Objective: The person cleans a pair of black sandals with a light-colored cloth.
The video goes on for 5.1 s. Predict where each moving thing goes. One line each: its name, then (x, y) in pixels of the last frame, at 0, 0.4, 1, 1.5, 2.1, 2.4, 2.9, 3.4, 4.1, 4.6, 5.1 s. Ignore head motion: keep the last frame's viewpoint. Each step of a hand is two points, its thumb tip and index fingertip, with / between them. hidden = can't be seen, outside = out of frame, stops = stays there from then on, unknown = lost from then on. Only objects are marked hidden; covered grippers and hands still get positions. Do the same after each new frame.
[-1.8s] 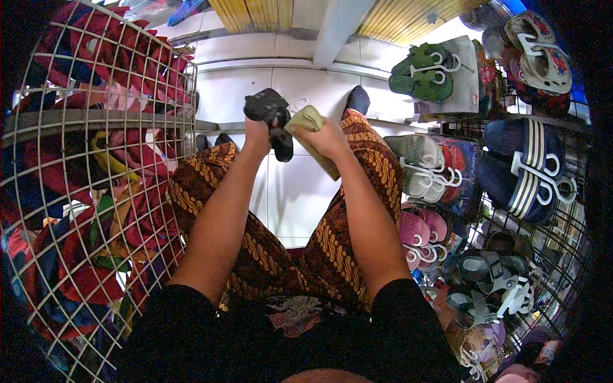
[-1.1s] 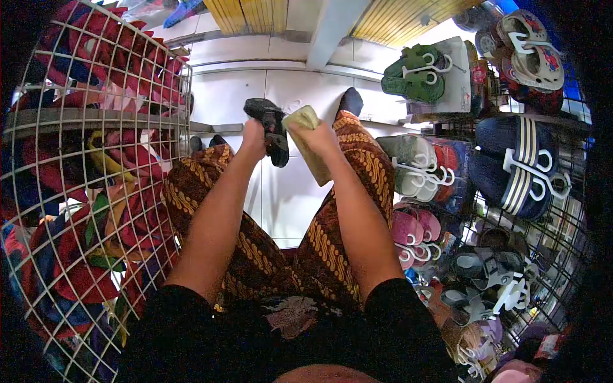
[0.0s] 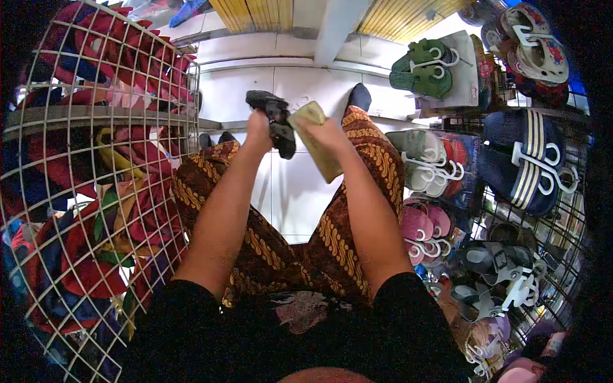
pair of black sandals: (275, 118) (274, 115) (271, 113) (269, 112) (283, 107) (277, 104) (270, 109) (274, 112) (272, 115) (276, 118) (280, 120)
folded beige cloth: (315, 140) (311, 152) (311, 143) (313, 141) (317, 136) (320, 130) (310, 137) (321, 134) (311, 138) (313, 140) (318, 137)
left hand: (268, 104)/(274, 106) (266, 101)/(273, 105) (264, 101)/(271, 102) (258, 100)/(265, 104) (271, 99)/(283, 95) (263, 99)/(273, 95) (264, 100)/(272, 98) (266, 100)/(274, 101) (261, 101)/(273, 103) (265, 108)/(273, 113) (275, 110)/(279, 117)
right hand: (298, 121)/(307, 130) (290, 142)/(300, 142) (292, 139)/(300, 137) (294, 129)/(302, 129) (322, 100)/(303, 112) (333, 95)/(315, 105) (294, 122)/(298, 125) (305, 111)/(314, 118) (298, 115)/(311, 123) (296, 131)/(306, 130) (303, 119)/(317, 126)

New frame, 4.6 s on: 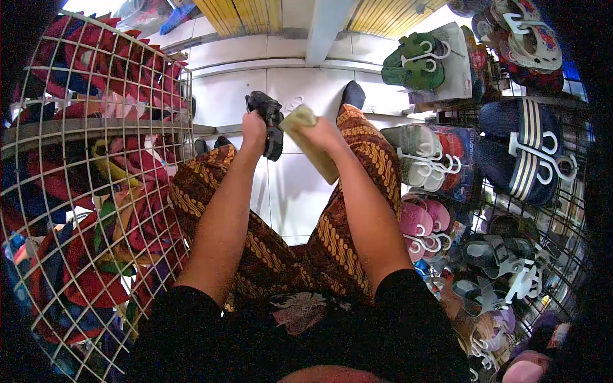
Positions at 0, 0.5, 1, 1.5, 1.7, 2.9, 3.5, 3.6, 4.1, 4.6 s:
pair of black sandals: (269, 121) (273, 122) (271, 115) (275, 143) (321, 181) (360, 283) stops
folded beige cloth: (307, 141) (312, 137) (314, 133) (371, 234) (378, 321) (378, 297) (386, 296) (386, 297) (397, 295) (409, 294)
left hand: (258, 111)/(266, 115) (268, 112)/(272, 119) (260, 101)/(271, 100) (275, 133)/(274, 135) (313, 188)/(315, 168) (367, 303)/(377, 276) (368, 310)/(373, 279) (365, 308)/(369, 283) (366, 309)/(376, 284) (362, 311)/(374, 292)
right hand: (290, 133)/(300, 131) (296, 120)/(310, 127) (306, 109)/(309, 115) (387, 216)/(370, 200) (402, 324)/(384, 300) (375, 304)/(387, 285) (380, 306)/(395, 286) (384, 309)/(397, 287) (382, 306)/(398, 285) (399, 300)/(416, 284)

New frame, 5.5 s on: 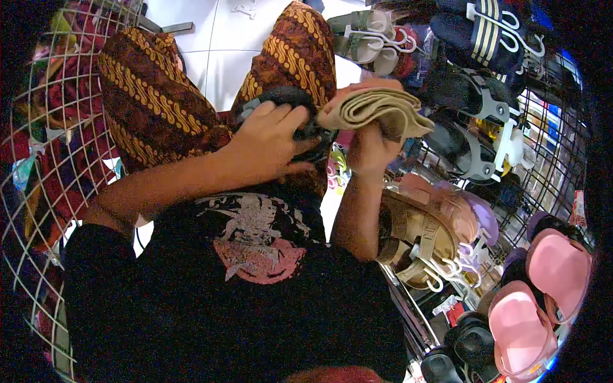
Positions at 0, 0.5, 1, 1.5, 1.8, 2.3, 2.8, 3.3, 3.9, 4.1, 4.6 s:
pair of black sandals: (290, 115) (294, 116) (290, 115) (299, 117) (298, 118) (298, 119) (296, 118) (291, 88) (268, 20) outside (232, 28)
folded beige cloth: (375, 112) (381, 108) (362, 131) (349, 145) (350, 145) (342, 153) (344, 152) (321, 138) (319, 68) (293, 11) (291, 7)
left hand: (303, 168)/(312, 143) (305, 170)/(312, 142) (304, 170)/(314, 141) (307, 169)/(317, 137) (306, 166)/(319, 139) (308, 163)/(312, 135) (306, 167)/(317, 131) (292, 91)/(284, 70) (274, 46)/(278, 16) (258, 9)/outside (243, 40)/(239, 30)
right hand: (358, 104)/(360, 86) (360, 107)/(370, 86) (347, 135)/(375, 121) (344, 152)/(363, 144) (345, 152)/(365, 142) (340, 157)/(357, 148) (340, 158)/(355, 145) (313, 146)/(333, 133) (318, 69)/(336, 64) (292, 12)/(318, 6) (281, 12)/(311, 6)

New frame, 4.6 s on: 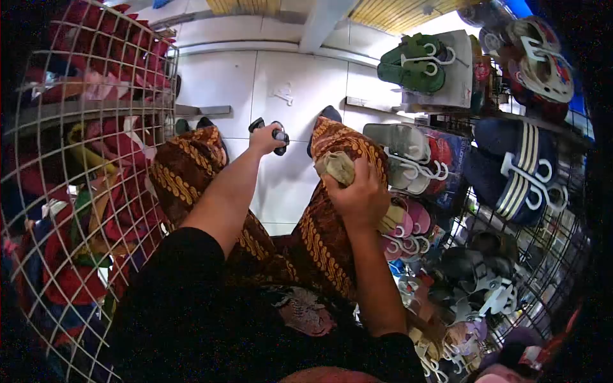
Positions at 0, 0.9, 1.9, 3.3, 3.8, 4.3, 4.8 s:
pair of black sandals: (273, 135) (287, 154) stops
folded beige cloth: (336, 168) (358, 176) (361, 265) (370, 274) stops
left hand: (284, 146)/(279, 132) (331, 119)/(330, 126) (374, 254)/(375, 265) (384, 268)/(382, 273) stops
right hand: (327, 174)/(355, 167) (352, 186)/(380, 174) (378, 304)/(391, 305) unknown

